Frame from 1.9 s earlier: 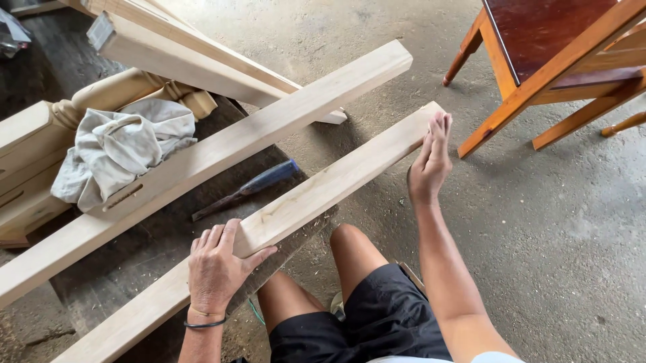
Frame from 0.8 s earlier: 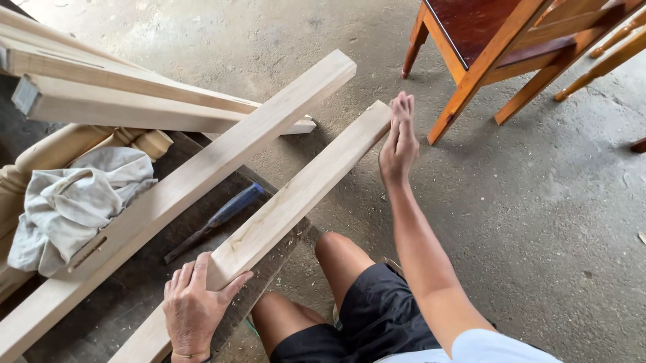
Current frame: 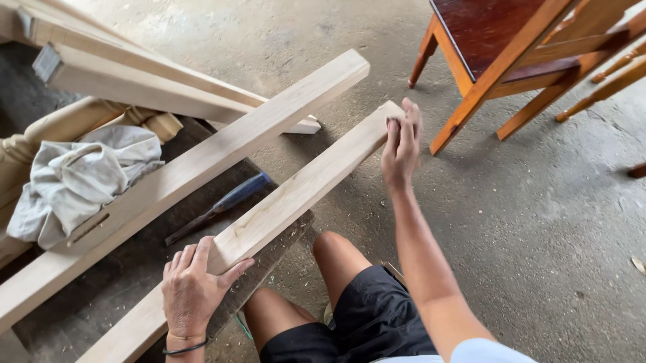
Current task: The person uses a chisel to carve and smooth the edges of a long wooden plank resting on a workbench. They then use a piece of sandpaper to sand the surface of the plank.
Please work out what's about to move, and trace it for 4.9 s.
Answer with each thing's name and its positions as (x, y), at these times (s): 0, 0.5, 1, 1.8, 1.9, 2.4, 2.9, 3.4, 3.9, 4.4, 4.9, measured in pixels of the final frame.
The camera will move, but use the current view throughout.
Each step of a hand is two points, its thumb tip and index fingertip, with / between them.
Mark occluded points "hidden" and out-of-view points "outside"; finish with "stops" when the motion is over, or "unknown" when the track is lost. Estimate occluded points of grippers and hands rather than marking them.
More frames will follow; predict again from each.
long pale wooden plank: (204, 265) (203, 266) (200, 266) (198, 267) (199, 267) (198, 269) (196, 269) (195, 267) (199, 268) (199, 267) (187, 284)
folded piece of sandpaper: (392, 121) (382, 136) (382, 115) (383, 110) (384, 109) (395, 90) (379, 96) (362, 114) hidden hidden hidden
left hand: (252, 261)/(209, 245) (254, 259)/(211, 243) (251, 260)/(213, 238) (253, 259)/(210, 243) (253, 258)/(211, 245) (253, 258)/(210, 244) (253, 256)/(210, 246) (253, 255)/(210, 243) (249, 261)/(212, 240) (250, 263)/(209, 243) (222, 283)/(184, 261)
right hand: (393, 123)/(390, 115) (387, 137)/(379, 133) (386, 110)/(377, 113) (353, 155)/(343, 128) (389, 105)/(393, 84) (399, 88)/(396, 73) (377, 94)/(378, 97) (362, 117)/(360, 115) (349, 134)/(338, 132) (389, 118)/(407, 99) (307, 183)/(296, 183)

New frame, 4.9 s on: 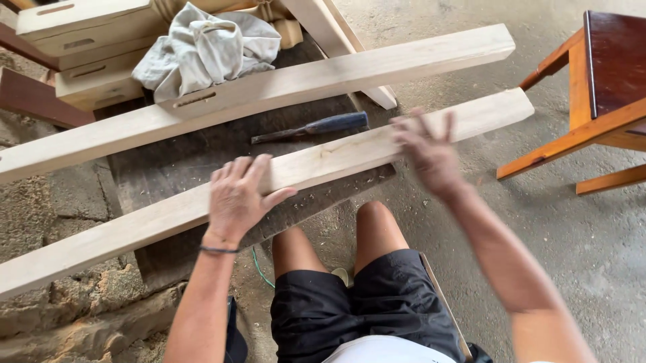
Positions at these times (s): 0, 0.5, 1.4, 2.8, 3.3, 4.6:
long pale wooden plank: (264, 182) (249, 188) (254, 185) (246, 184) (257, 180) (266, 173)
folded piece of sandpaper: hidden hidden hidden hidden (378, 162) (400, 141)
left hand: (294, 195)/(268, 160) (257, 205)/(225, 182) (162, 195)/(162, 211) (123, 204)/(125, 220) (124, 204)/(123, 222) (173, 178)/(169, 195)
right hand: (401, 141)/(392, 136) (349, 173)/(334, 164) (293, 192)/(269, 193) (282, 184)/(275, 183) (388, 160)/(371, 146) (400, 149)/(395, 134)

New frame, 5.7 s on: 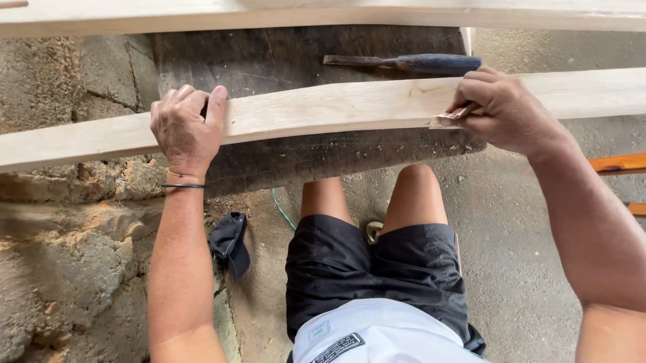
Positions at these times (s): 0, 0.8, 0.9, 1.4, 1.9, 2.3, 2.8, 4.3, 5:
long pale wooden plank: (328, 108) (307, 110) (309, 112) (295, 117) (307, 114) (325, 114) (325, 113) (331, 113) (354, 107)
folded piece of sandpaper: (450, 118) (324, 126) (356, 125) (333, 130) (293, 129) (526, 119) (489, 116) (618, 107) outside
left hand: (221, 89)/(208, 116) (183, 95)/(173, 120) (181, 95)/(177, 118) (181, 97)/(177, 117) (182, 94)/(178, 117) (176, 96)/(166, 124) (177, 98)/(168, 125) (271, 92)/(256, 105) (363, 119)/(344, 84)
right hand: (453, 118)/(458, 116) (327, 128)/(332, 121) (353, 133)/(370, 123) (334, 133)/(345, 126) (281, 135)/(298, 125) (515, 127)/(532, 117) (479, 131)/(499, 122) (595, 115)/(635, 117) outside

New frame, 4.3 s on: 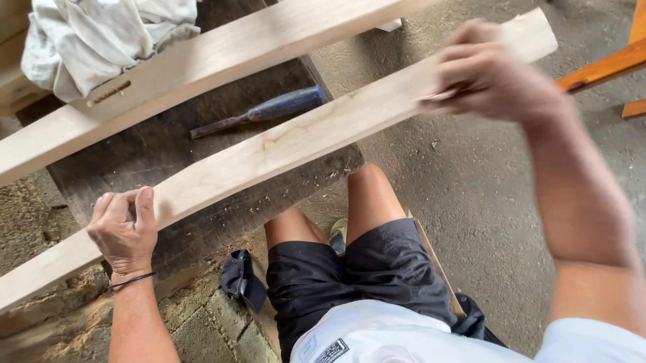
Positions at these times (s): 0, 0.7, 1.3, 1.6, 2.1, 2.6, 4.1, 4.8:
long pale wooden plank: (222, 173) (220, 174) (200, 180) (191, 189) (157, 211) (134, 226) (83, 265) (110, 244)
folded piece of sandpaper: (438, 99) (629, 19) (333, 139) (261, 179) (217, 205) (157, 238) (27, 307) hidden
left hand: (145, 188)/(144, 199) (229, 184)/(204, 157) (270, 175)/(262, 147) (110, 245)/(84, 219) (34, 257)/(43, 256) (17, 270)/(28, 266) (2, 318)/outside (15, 313)/(13, 262)
right hand: (421, 113)/(458, 103) (615, 12)/(635, 6) (336, 148)/(315, 123) (261, 173)/(233, 157) (226, 203)/(187, 184) (163, 232)/(124, 221) (20, 309)/outside outside

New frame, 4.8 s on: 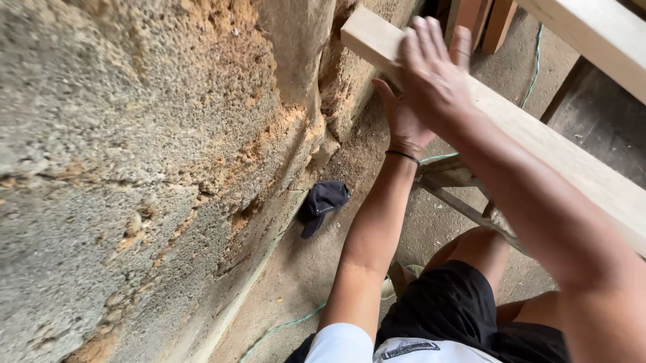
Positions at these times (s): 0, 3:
long pale wooden plank: (606, 197) (621, 249)
left hand: (377, 82)/(429, 53) (395, 121)/(395, 102)

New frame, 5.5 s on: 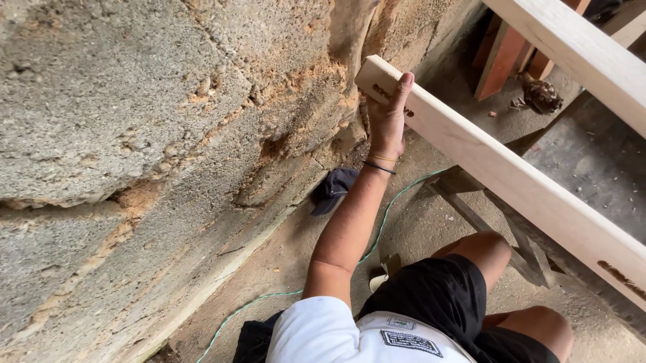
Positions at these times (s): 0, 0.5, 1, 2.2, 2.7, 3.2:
long pale wooden plank: (606, 252) (613, 258) (624, 269) outside outside outside
left hand: (411, 74)/(385, 74) (425, 79)/(391, 77) (396, 80)/(409, 82) outside unknown

